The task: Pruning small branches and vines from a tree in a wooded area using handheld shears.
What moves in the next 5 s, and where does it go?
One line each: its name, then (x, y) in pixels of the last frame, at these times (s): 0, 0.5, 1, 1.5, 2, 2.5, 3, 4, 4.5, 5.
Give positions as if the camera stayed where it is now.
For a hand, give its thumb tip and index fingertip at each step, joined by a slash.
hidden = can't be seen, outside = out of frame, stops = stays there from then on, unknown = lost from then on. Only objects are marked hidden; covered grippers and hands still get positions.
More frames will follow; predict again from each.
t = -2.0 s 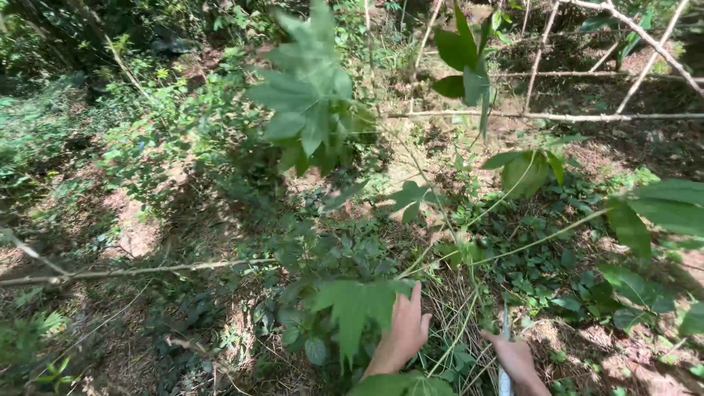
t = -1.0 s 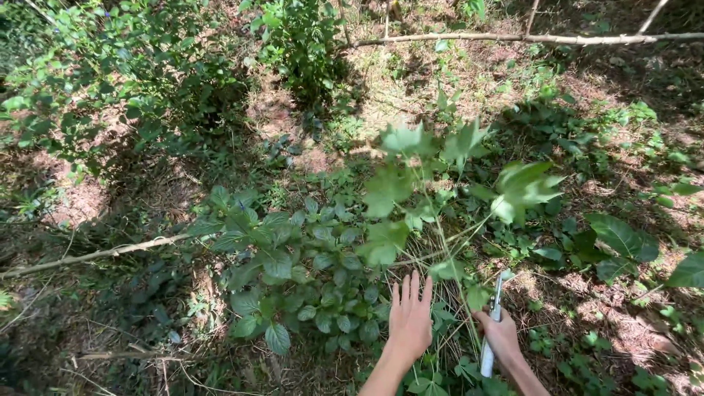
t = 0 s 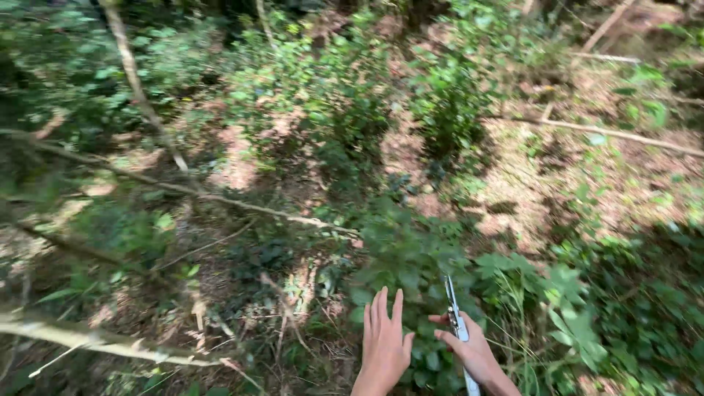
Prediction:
silver pruning shears: (459, 328) (305, 314) (217, 357) (195, 352) (188, 339) (198, 336) (198, 338) (187, 339) (187, 342) (194, 306)
left hand: (411, 337)/(396, 292) (239, 353)/(209, 321) (111, 376)/(78, 355) (100, 373)/(93, 364) (107, 372)/(102, 378) (122, 378)/(119, 374) (120, 382)/(119, 379) (124, 376)/(124, 384) (139, 393)/outside (108, 383)/outside
right hand: (439, 332)/(441, 320) (286, 333)/(290, 316) (191, 381)/(206, 360) (177, 380)/(199, 369) (173, 365)/(179, 363) (185, 360)/(191, 357) (193, 357)/(195, 355) (184, 360)/(181, 360) (189, 360)/(189, 353) (201, 327)/(192, 312)

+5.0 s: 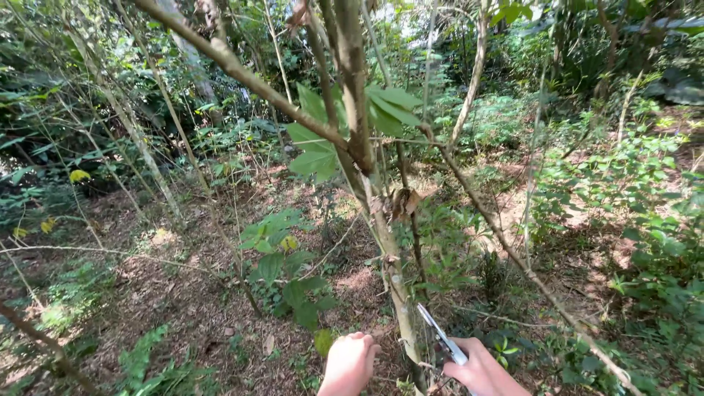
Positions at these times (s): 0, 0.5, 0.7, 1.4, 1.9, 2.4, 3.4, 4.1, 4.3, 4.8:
silver pruning shears: (451, 346) (466, 304) (468, 293) (481, 250) (500, 226) (509, 207) (469, 174) (434, 169) (436, 172) (441, 175)
slender branch with a dried brown leaf: (407, 205) (407, 205) (407, 205) hidden hidden hidden (396, 173) (392, 177) stops
left hand: (375, 347)/(367, 352) (356, 314)/(347, 318) (354, 306)/(346, 310) (373, 221)/(371, 214) (388, 205)/(390, 196) (403, 180)/(400, 182) (385, 155)/(380, 141) (385, 146)/(378, 143) (387, 142)/(378, 142) (386, 139)/(380, 141)
right hand: (447, 368)/(445, 349) (458, 323)/(468, 321) (459, 313)/(465, 310) (463, 262)/(468, 258) (476, 240)/(477, 229) (489, 221)/(475, 206) (452, 189)/(448, 185) (425, 185)/(435, 171) stops

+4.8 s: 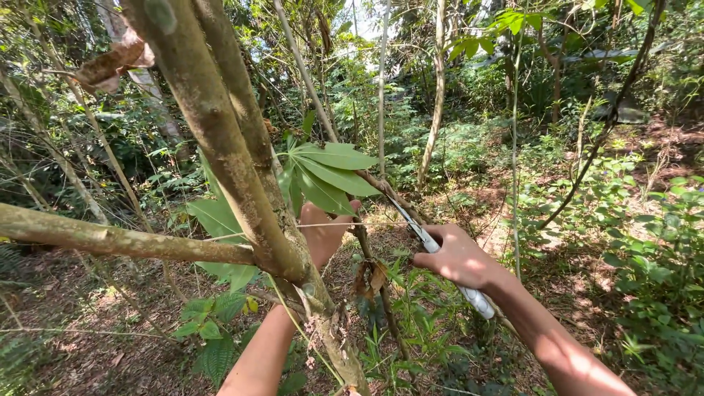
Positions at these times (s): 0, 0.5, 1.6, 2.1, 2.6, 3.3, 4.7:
silver pruning shears: (431, 244) (435, 232) (423, 292) (401, 282) (390, 283) (416, 264) (401, 212)
slender branch with a dried brown leaf: (371, 277) (356, 281) (363, 284) (366, 278) (363, 278) (371, 278) (375, 281)
left hand: (356, 201)/(348, 202) (334, 210)/(332, 213) (308, 234)/(304, 224) (329, 220)/(329, 207) (344, 213)/(345, 209) (333, 214)/(332, 213) (376, 252)/(349, 206)
right hand: (416, 262)/(420, 231) (422, 252)/(429, 247) (413, 311)/(412, 283) (407, 305)/(402, 273) (398, 301)/(392, 264) (423, 280)/(410, 258) (391, 227)/(403, 216)

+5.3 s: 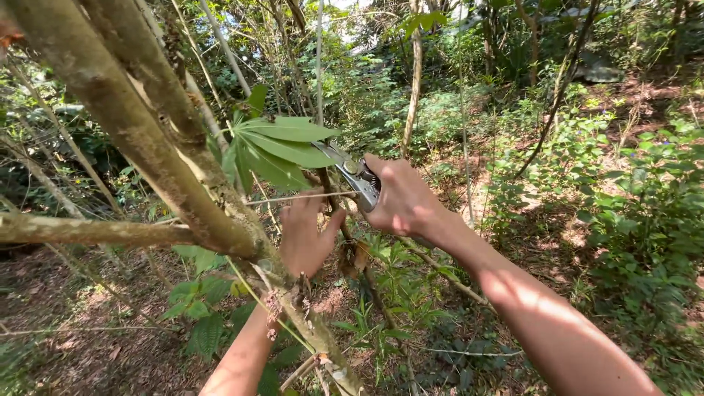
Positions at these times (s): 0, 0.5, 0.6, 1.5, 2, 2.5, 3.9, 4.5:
silver pruning shears: (365, 187) (379, 195) (393, 210) (420, 356) (404, 360) (423, 359) (437, 358) (444, 383)
slender branch with a dried brown leaf: (352, 257) (343, 257) (342, 259) (347, 263) (338, 269) (358, 258) (349, 263) (340, 279)
left hand: (344, 211)/(323, 184) (324, 196)/(323, 189) (323, 197)/(319, 191) (348, 280)/(346, 267) (353, 291)/(349, 287) (372, 284)/(362, 280) (361, 288)/(365, 284) (355, 296)/(359, 293)
right hand: (375, 204)/(367, 181) (366, 216)/(355, 190) (381, 229)/(368, 204) (409, 368)/(412, 350) (394, 365)/(395, 350) (412, 367)/(419, 350) (422, 364)/(427, 364) (435, 389)/outside

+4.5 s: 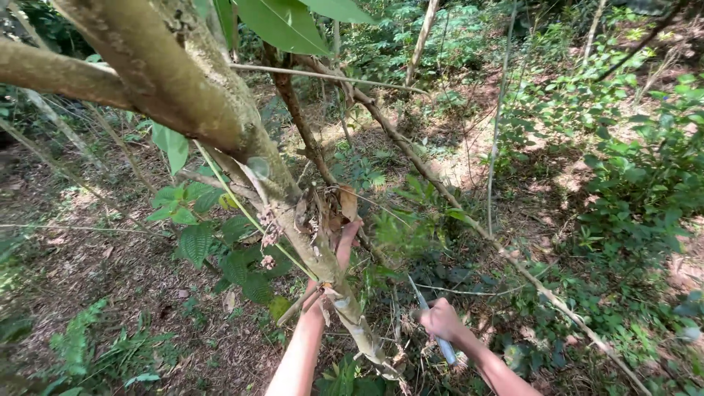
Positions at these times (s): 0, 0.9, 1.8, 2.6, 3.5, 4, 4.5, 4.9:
silver pruning shears: (427, 310) (408, 332) (416, 338) (402, 333) (404, 334) (420, 344) (463, 376) outside
slender branch with a dried brown leaf: (341, 205) (321, 226) (329, 219) (347, 226) (345, 230) (364, 184) (384, 161) (384, 161)
left hand: (355, 224)/(359, 221) (341, 244)/(340, 240) (345, 235)/(345, 228) (361, 246)/(361, 239) (358, 253)/(358, 244) (362, 234)/(365, 221) (351, 315)/(350, 304) (373, 360)/(365, 328)
right hand: (418, 314)/(418, 322) (393, 314)/(398, 322) (406, 335)/(418, 329) (387, 322)/(389, 333) (391, 322)/(393, 331) (409, 346)/(406, 351) (450, 389)/(454, 385) outside

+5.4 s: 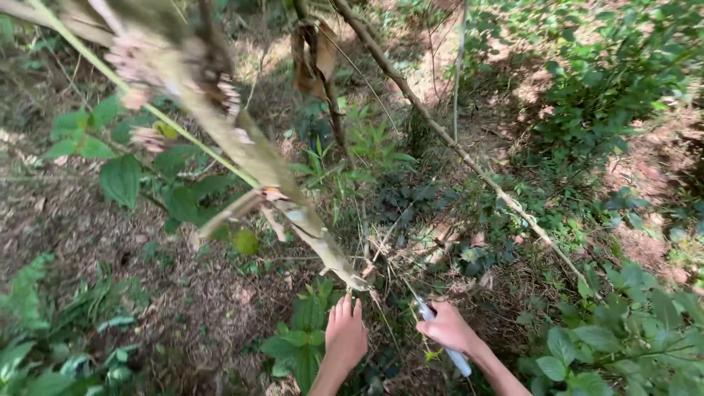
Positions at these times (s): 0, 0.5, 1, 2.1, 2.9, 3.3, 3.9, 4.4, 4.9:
silver pruning shears: (429, 317) (444, 325) (433, 327) (392, 314) (379, 308) (387, 315) (397, 322) (431, 351) (442, 355)
bunch of thin wiry stems: (380, 255) (380, 255) (380, 255) (381, 244) (379, 246) (383, 247) (389, 245) (408, 277) (399, 307)
left hand: (367, 329)/(355, 298) (393, 316)/(380, 289) (390, 280)/(377, 261) (383, 255)/(372, 252) (381, 256)/(373, 255) (381, 256)/(374, 256) (385, 250)/(387, 253) (401, 304)/(391, 278) (385, 332)/(375, 312)
right hand: (424, 327)/(434, 326) (435, 335)/(445, 337) (424, 336)/(430, 337) (386, 324)/(392, 314) (383, 315)/(384, 306) (392, 322)/(393, 305) (395, 331)/(398, 314) (423, 356)/(431, 346) (432, 357)/(441, 346)

